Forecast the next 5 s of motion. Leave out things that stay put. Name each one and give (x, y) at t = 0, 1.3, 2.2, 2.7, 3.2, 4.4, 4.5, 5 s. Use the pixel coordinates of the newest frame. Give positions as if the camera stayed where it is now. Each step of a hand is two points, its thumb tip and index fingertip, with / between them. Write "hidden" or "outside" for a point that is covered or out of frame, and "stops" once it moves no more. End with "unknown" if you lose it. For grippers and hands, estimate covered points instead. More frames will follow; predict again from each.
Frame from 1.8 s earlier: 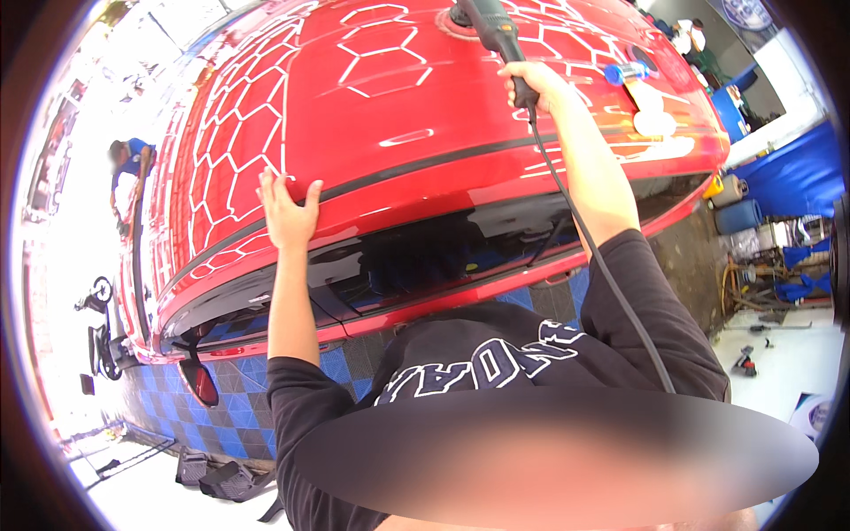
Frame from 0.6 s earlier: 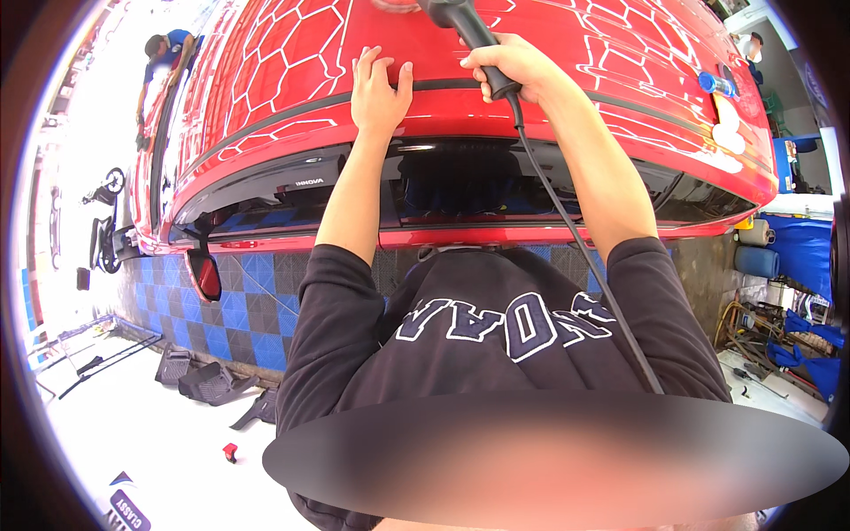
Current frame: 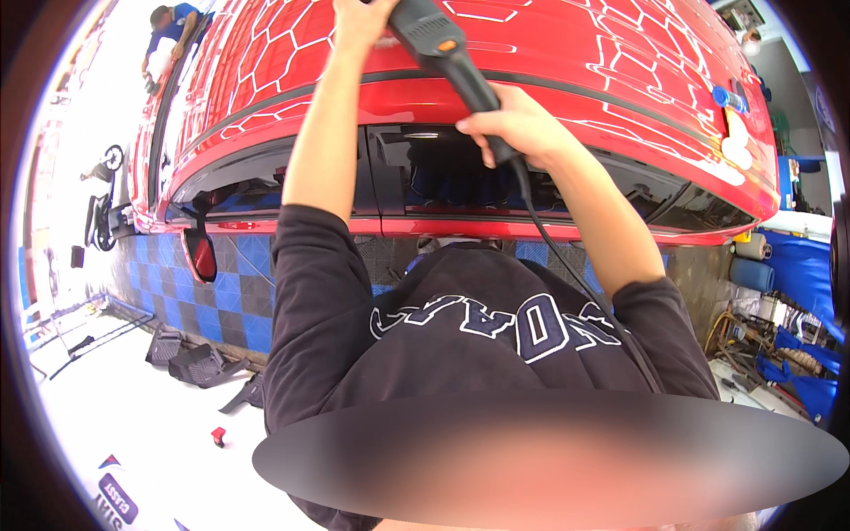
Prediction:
dark corded rotary polisher: (430, 35) (461, 55) (542, 75) (484, 95) (447, 92) (426, 103) (433, 103) (477, 110)
left hand: outside outside outside outside (414, 10)/outside (385, 29)/outside (393, 31)/outside (448, 33)/outside
right hand: (461, 126)/(465, 113) (502, 160)/(505, 134) (551, 174)/(548, 156) (498, 176)/(491, 140) (479, 184)/(468, 142) (470, 196)/(459, 152) (474, 198)/(464, 152) (505, 209)/(496, 162)

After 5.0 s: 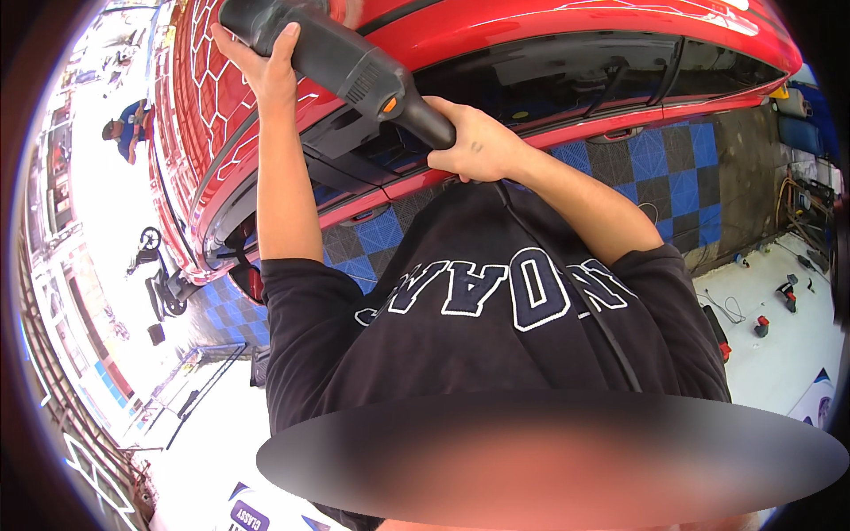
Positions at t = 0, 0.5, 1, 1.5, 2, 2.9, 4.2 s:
dark corded rotary polisher: (363, 74) (405, 61) (452, 41) (545, 25) (505, 29) (343, 71) (653, 17)
left hand: (292, 27)/(221, 24) (331, 1)/outside outside outside outside (282, 27)/(244, 0) unknown
right hand: (436, 160)/(418, 109) (471, 153)/(451, 100) (505, 139)/(487, 92) (555, 107)/(542, 78) (528, 122)/(515, 89) (410, 143)/(411, 117) (643, 76)/(642, 63)

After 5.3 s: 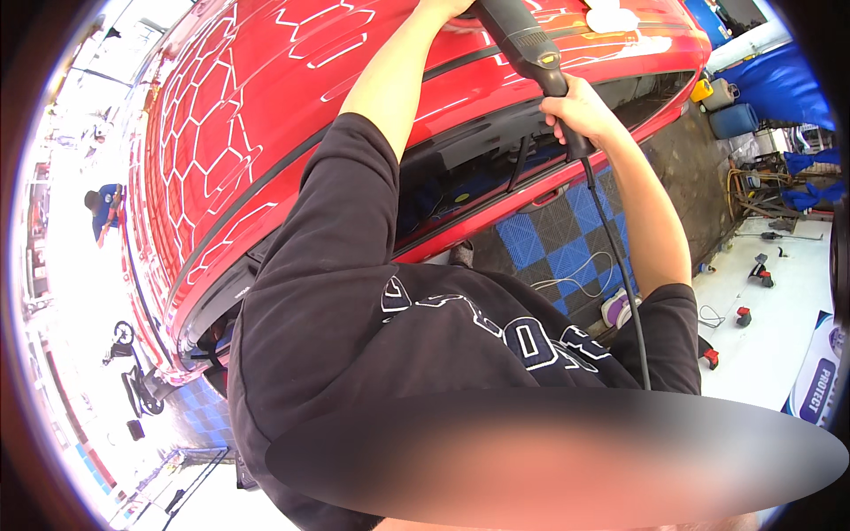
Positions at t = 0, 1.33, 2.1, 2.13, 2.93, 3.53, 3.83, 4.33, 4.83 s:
dark corded rotary polisher: (527, 44) (260, 151) (266, 152) (272, 141) (460, 45) (523, 20) (518, 9) (479, 5) (399, 21)
left hand: outside (210, 120)/(184, 107) (218, 114)/(192, 102) (224, 106)/(198, 95) (263, 164)/(229, 151) (263, 170)/(237, 162) (261, 173)/(240, 167) (263, 171)/(247, 168) (269, 167)/(258, 166)
right hand: (543, 104)/(542, 92) (296, 212)/(309, 188) (330, 219)/(335, 204) (335, 215)/(340, 201) (474, 130)/(478, 120) (530, 88)/(535, 90) (522, 67)/(529, 72) (496, 70)/(502, 72) (437, 83)/(441, 79)

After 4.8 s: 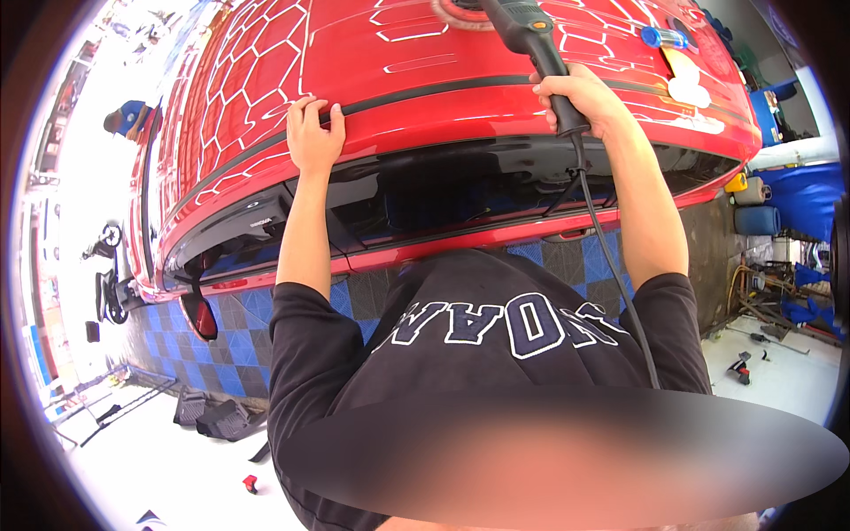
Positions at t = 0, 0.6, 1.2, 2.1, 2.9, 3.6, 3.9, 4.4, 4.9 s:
dark corded rotary polisher: (521, 19) (372, 21) (278, 21) outside outside (615, 9) (618, 6) (603, 4) outside
left hand: (336, 106)/(324, 102) (337, 105)/(328, 103) (333, 108)/(324, 107) (324, 110)/(318, 113) (321, 112)/(312, 112) (318, 114)/(311, 114) (317, 117)/(311, 116) (323, 113)/(318, 112) (334, 110)/(325, 105)
right hand: (535, 85)/(536, 85) (420, 84)/(428, 81) (320, 65)/(331, 65) (420, 36)/(430, 41) (552, 39)/(552, 44) (602, 33)/(603, 39) (606, 19)/(606, 26) (590, 17)/(593, 24) (534, 13)/(537, 18)

